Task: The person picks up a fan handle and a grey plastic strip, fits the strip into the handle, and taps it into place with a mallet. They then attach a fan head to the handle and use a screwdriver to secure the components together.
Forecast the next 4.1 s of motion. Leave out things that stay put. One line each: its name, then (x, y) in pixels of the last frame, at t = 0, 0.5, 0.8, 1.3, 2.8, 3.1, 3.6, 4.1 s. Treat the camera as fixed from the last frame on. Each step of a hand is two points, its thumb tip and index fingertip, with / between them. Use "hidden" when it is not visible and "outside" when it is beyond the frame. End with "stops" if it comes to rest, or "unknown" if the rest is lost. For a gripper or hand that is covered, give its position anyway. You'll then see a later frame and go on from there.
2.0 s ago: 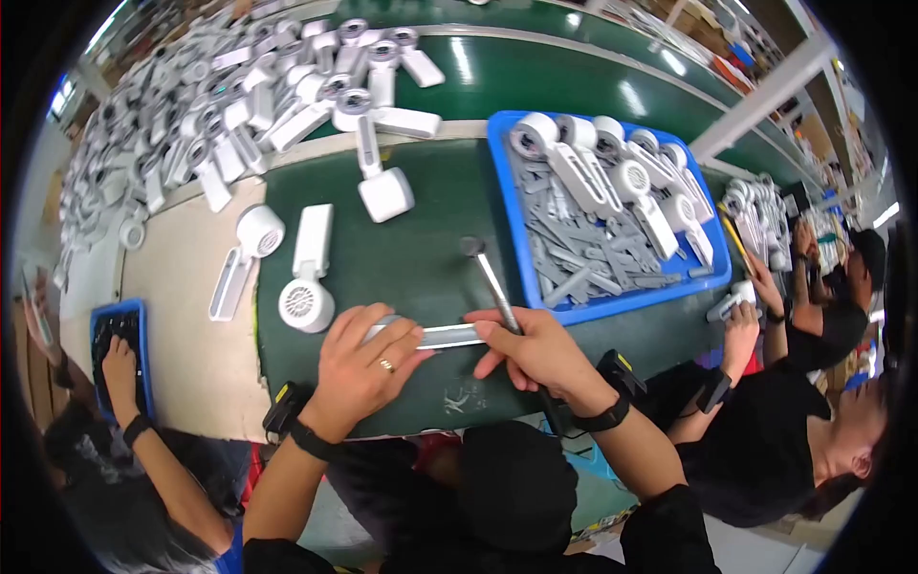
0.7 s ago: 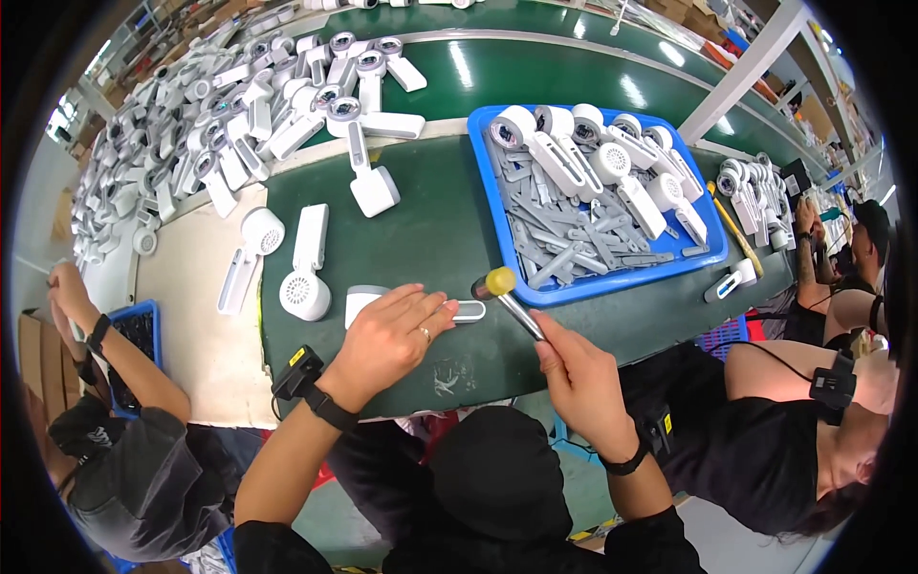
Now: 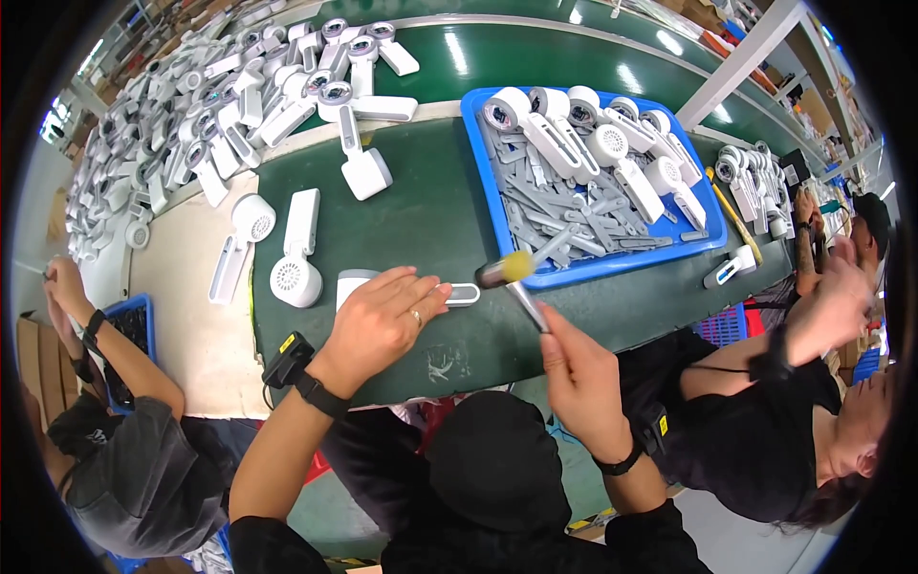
mallet with yellow and black head: (534, 311) (535, 295) (534, 290) (493, 280) (478, 275) (446, 295) (518, 276) (550, 327)
white handheld fan: (402, 294) (437, 272) (436, 269) (432, 267) (435, 266) (432, 268) (431, 267) (383, 205)
left hand: (440, 311)/(445, 292) (427, 325)/(434, 327) (422, 329)/(413, 286) (395, 311)/(401, 285) (396, 309)/(385, 267) (405, 310)/(334, 250) (400, 307)/(357, 251) (348, 254)/(334, 230)
right hand: (541, 343)/(539, 309) (542, 309)/(521, 296) (543, 311)/(522, 297) (518, 310)/(508, 275) (506, 304)/(493, 260) (486, 316)/(469, 278) (526, 309)/(509, 283) (542, 350)/(541, 345)

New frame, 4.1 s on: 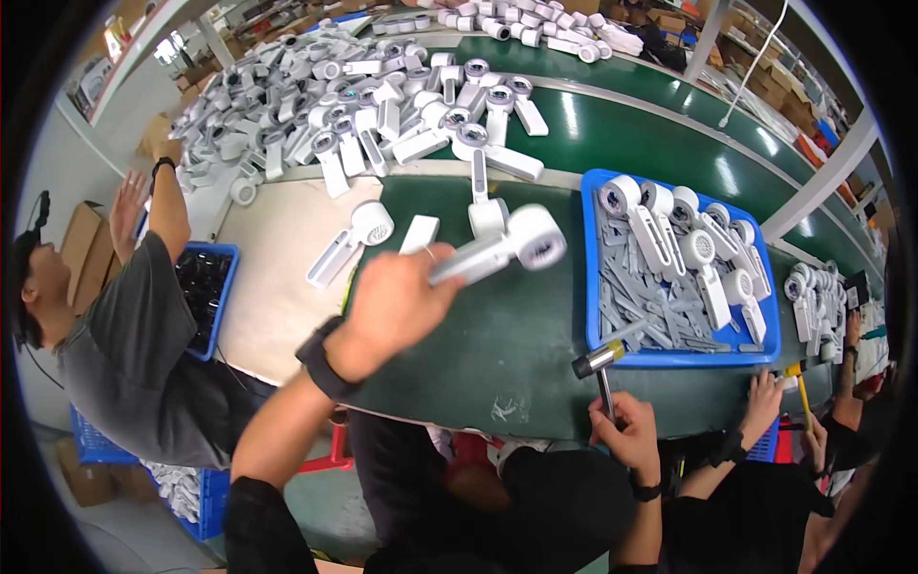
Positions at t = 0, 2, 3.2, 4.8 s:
mallet with yellow and black head: (607, 397) (603, 386) (666, 375) (627, 361)
white handheld fan: (638, 218) (635, 218) (539, 358) (536, 354)
left hand: (457, 282)/(449, 257) (627, 218)/(641, 206) (580, 267)/(591, 242) (550, 354)/(550, 342)
right hand: (594, 416)/(594, 411) (590, 406)/(586, 393) (646, 384)/(646, 378) (601, 376)/(593, 368)

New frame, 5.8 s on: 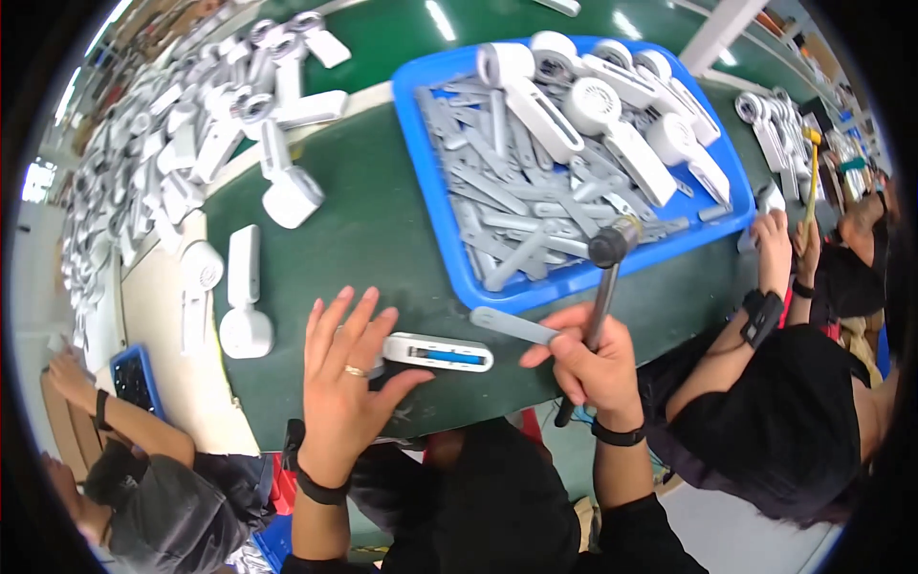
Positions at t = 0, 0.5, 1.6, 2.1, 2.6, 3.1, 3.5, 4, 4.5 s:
mallet with yellow and black head: (598, 313) (538, 316) (552, 302) (502, 308) (481, 309) (489, 305) (507, 305) (510, 314) (507, 341)
white handheld fan: (409, 350) (410, 345) (396, 351) (395, 350) (401, 345) (401, 343) (405, 340) (409, 335) (390, 358)
grey plastic strip: (514, 326) (461, 330) (480, 311) (449, 332) (445, 338) (448, 332) (455, 327) (452, 330) (427, 352)
left hand: (419, 373)/(392, 312) (414, 363)/(396, 324) (402, 362)/(353, 315) (410, 362)/(391, 337) (407, 364)/(395, 347) (406, 361)/(393, 345) (403, 357)/(392, 342) (404, 354)/(394, 340) (413, 401)/(382, 346)
right hand: (556, 338)/(542, 328) (497, 343)/(496, 341) (505, 331)/(501, 315) (472, 337)/(471, 327) (470, 343)/(466, 327) (471, 339)/(471, 320) (482, 337)/(478, 321) (487, 350)/(486, 318) (483, 382)/(484, 354)

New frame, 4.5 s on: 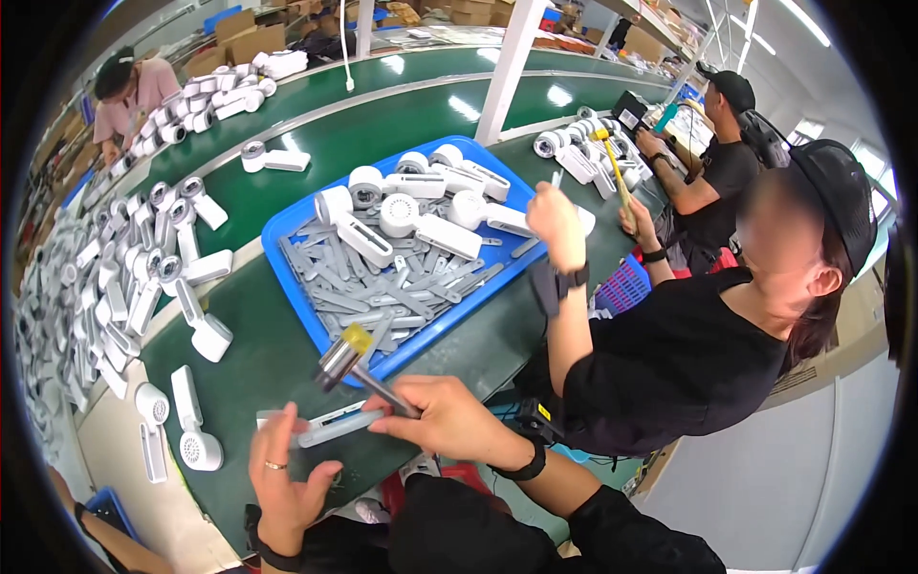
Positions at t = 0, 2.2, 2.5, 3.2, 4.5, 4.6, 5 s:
mallet with yellow and black head: (384, 393) (451, 338) (445, 347) (431, 369) (483, 349) stops
grey plastic strip: (340, 428) (236, 202) stops
left hand: (334, 455)/(299, 418) (153, 518)/(147, 486) (241, 507)/(244, 470) (309, 295)/(320, 260) (422, 288)/(421, 269) (424, 285)/(423, 270) (364, 248)/(356, 235)
right hand: (377, 426)/(373, 408) (439, 369)/(440, 377) unknown

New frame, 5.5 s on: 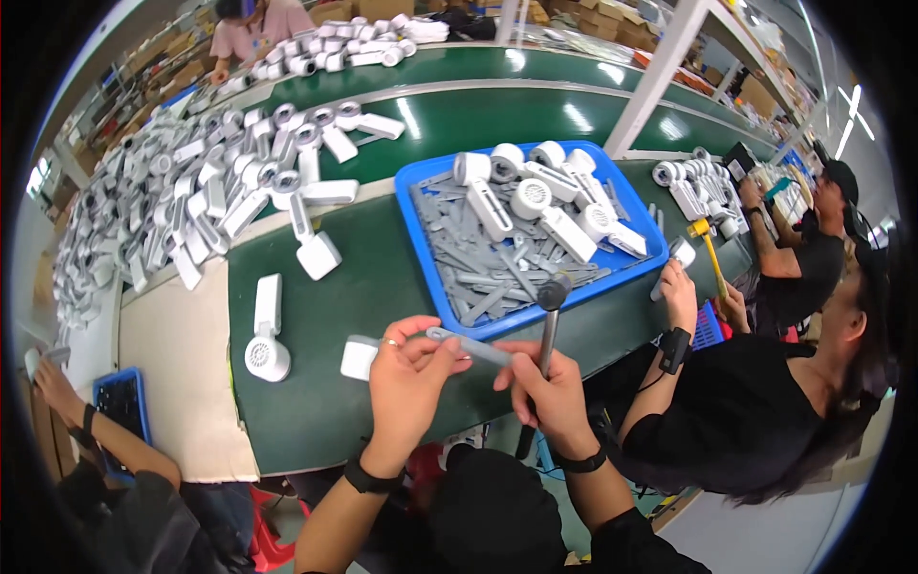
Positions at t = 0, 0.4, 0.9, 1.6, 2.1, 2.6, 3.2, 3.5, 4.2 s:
mallet with yellow and black head: (546, 344) (552, 343) (494, 333) (492, 335) (502, 331) (487, 336) (483, 333) (466, 339) (459, 347)
white handheld fan: (376, 360) (376, 360) (404, 366) (409, 365) (409, 367) (410, 367) (414, 369) (410, 369) (397, 372)
grey plastic strip: (470, 346) (478, 356) (434, 362) (434, 364) (437, 365) (434, 367) (438, 367) (432, 369) (421, 373)
left hand: (459, 345)/(444, 322) (416, 372)/(393, 344) (417, 380)/(402, 349) (419, 382)/(406, 358) (421, 383)/(404, 353) (416, 380)/(402, 364) (413, 383)/(403, 365) (406, 385)/(398, 366) (397, 390)/(390, 364)
right hand: (512, 356)/(497, 352) (515, 358)/(511, 355) (469, 355)/(465, 352) (469, 359)/(466, 357) (472, 356)/(468, 356) (468, 363)/(466, 358) (463, 354)/(457, 360) (454, 357)/(450, 360) (447, 368)/(441, 370)

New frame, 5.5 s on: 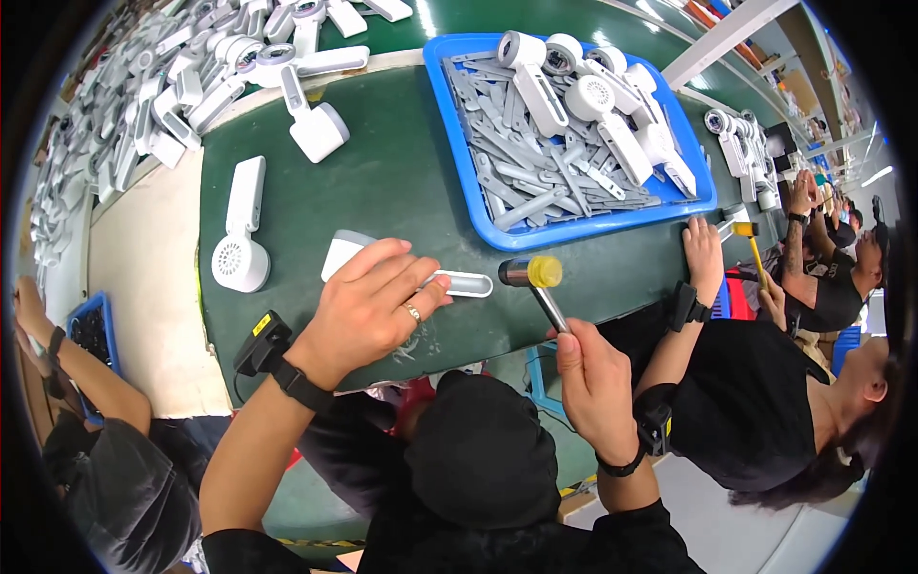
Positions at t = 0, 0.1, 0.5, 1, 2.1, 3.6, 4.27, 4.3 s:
mallet with yellow and black head: (552, 313) (565, 317) (532, 318) (562, 266) (470, 259) (440, 280) (507, 267) (501, 271)
white handheld fan: (404, 273) (402, 271) (407, 273) (402, 270) (404, 228) (394, 236) (393, 227) (394, 222)
grey plastic strip: (456, 284) (455, 281) (458, 284) (454, 285) (390, 251) (375, 273) (371, 259) (372, 255)
left hand: (439, 296)/(437, 284) (437, 296)/(436, 285) (437, 295)/(436, 284) (423, 288)/(438, 273) (385, 290)/(379, 262) (384, 287)/(304, 226) (385, 281)/(327, 219) (385, 277)/(331, 223)
right hand: (562, 335)/(556, 330) (565, 340)/(560, 331) (550, 344)/(553, 326) (564, 283)/(538, 289) (490, 288)/(470, 270) (459, 317)/(443, 287) (479, 299)/(470, 284) (472, 297)/(462, 291)

